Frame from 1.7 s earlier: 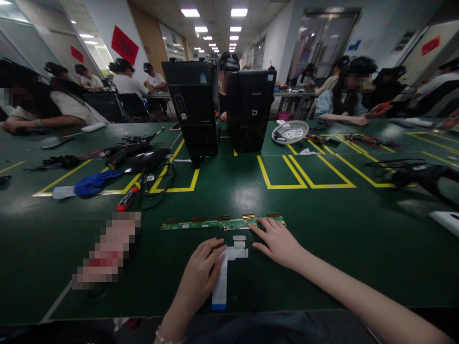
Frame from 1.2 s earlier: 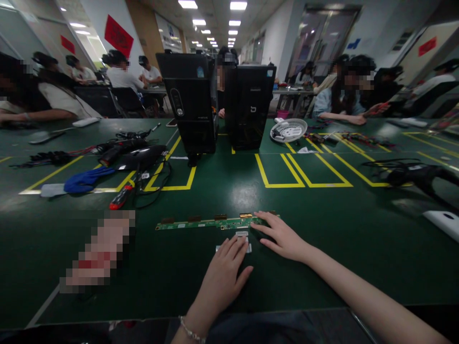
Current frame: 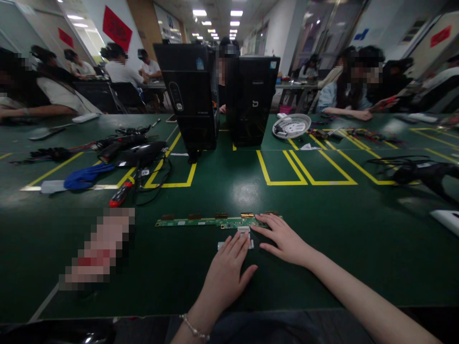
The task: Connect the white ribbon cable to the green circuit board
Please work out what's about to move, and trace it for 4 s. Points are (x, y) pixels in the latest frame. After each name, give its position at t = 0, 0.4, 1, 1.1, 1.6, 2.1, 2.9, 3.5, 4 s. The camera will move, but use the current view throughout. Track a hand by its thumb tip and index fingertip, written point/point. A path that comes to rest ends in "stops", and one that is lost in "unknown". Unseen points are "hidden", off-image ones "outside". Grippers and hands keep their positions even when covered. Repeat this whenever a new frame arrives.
long green circuit board: (219, 222) (220, 221) (220, 222) (220, 222) (220, 222) (221, 222) (219, 222) (235, 220) (304, 212)
white ribbon cable: (231, 247) (230, 247) (230, 258) (230, 258) (229, 257) (230, 258) (230, 259) (241, 256) (293, 228)
left hand: (255, 266)/(252, 240) (253, 263)/(252, 238) (251, 263)/(254, 239) (250, 262)/(254, 239) (250, 263)/(253, 238) (206, 249)/(210, 234) (194, 246)/(195, 232) stops

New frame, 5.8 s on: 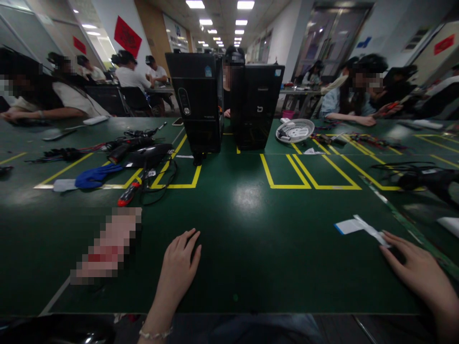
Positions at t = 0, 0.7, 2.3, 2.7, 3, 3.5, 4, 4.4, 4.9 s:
long green circuit board: (404, 220) (404, 220) hidden (360, 229) (311, 215) (244, 214) (228, 220) stops
white ribbon cable: (343, 235) (224, 265) (227, 265) (227, 265) (227, 265) (227, 265) (227, 265) (227, 265) (234, 250)
left hand: (198, 246)/(200, 232) (199, 245)/(199, 232) (199, 246)/(200, 232) (199, 245)/(200, 232) (199, 245)/(199, 232) (199, 245)/(199, 232) (199, 245)/(199, 232) (219, 254)/(225, 240) (254, 264)/(254, 243)

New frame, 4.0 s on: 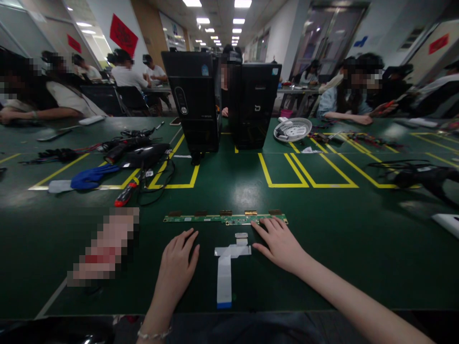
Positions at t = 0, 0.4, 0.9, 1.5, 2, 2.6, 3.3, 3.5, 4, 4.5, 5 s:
white ribbon cable: (226, 264) (226, 264) (233, 249) (234, 248) (234, 248) (234, 248) (233, 258) stops
left hand: (198, 245)/(198, 231) (218, 253)/(223, 240) (252, 262)/(252, 242) (257, 267)/(255, 241) (258, 266)/(255, 240) (258, 265)/(255, 240) (254, 265)/(256, 239) (253, 264)/(255, 239) (252, 263)/(255, 240) (207, 257)/(211, 244) (202, 257)/(204, 245)
right hand: (254, 242)/(253, 221) (271, 237)/(260, 224) (267, 240)/(258, 225) (267, 246)/(257, 228) (266, 246)/(256, 227) unknown

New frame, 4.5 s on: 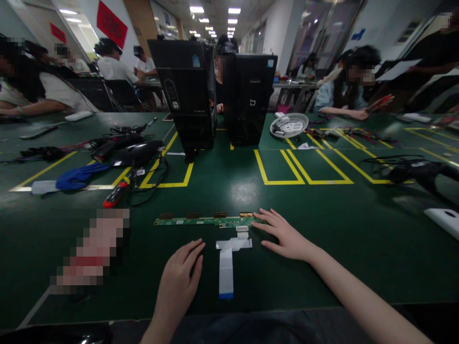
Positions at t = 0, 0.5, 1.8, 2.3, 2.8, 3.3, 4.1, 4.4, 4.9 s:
long green circuit board: (219, 221) (219, 222) hidden (391, 216) (398, 219) stops
white ribbon cable: (227, 257) (228, 258) hidden (362, 209) (363, 213) (293, 212) (230, 268) stops
right hand: (263, 242)/(251, 224) (256, 253)/(243, 236) unknown

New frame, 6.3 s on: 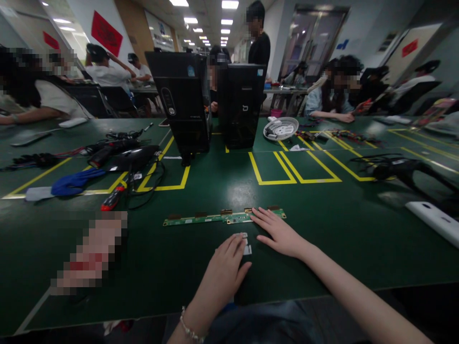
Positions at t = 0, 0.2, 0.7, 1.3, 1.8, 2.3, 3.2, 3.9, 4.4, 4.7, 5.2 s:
long green circuit board: (226, 218) (221, 222) (221, 224) (221, 223) (221, 223) (222, 224) (222, 224) (221, 224) (222, 223) (244, 218) (317, 216)
white ribbon cable: (232, 257) (231, 257) (232, 254) (233, 251) (232, 251) (232, 250) (232, 258) (231, 260) (232, 259) (250, 253) (309, 228)
left hand: (248, 260)/(250, 241) (249, 263)/(251, 243) (254, 267)/(252, 244) (256, 264)/(251, 241) (255, 264)/(251, 240) (253, 265)/(250, 240) (249, 259)/(251, 238) (198, 255)/(202, 242) stops
right hand: (257, 238)/(249, 216) (253, 244)/(246, 221) (262, 243)/(253, 224) (260, 246)/(252, 227) (259, 248)/(251, 227) (260, 250)/(251, 228) (259, 248)/(250, 227) (259, 250)/(248, 232) (257, 259)/(244, 239) (276, 261)/(265, 237) unknown

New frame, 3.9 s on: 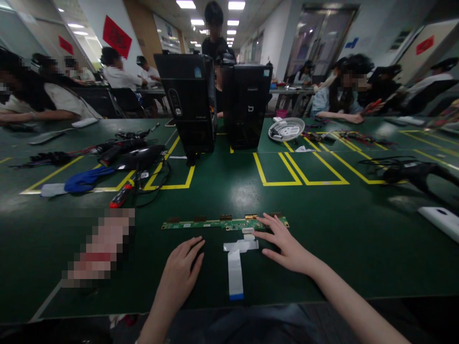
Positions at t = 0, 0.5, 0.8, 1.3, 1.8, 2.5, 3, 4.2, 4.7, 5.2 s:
long green circuit board: (225, 224) (226, 223) (248, 219) (323, 218) (390, 218) (391, 217) (391, 217) (391, 217) (392, 219) hidden
white ribbon cable: (235, 260) (236, 259) (254, 254) (315, 231) (360, 213) (362, 214) (353, 221) (227, 260) stops
right hand: (263, 251)/(252, 233) (261, 260)/(248, 239) (280, 263)/(269, 238) unknown

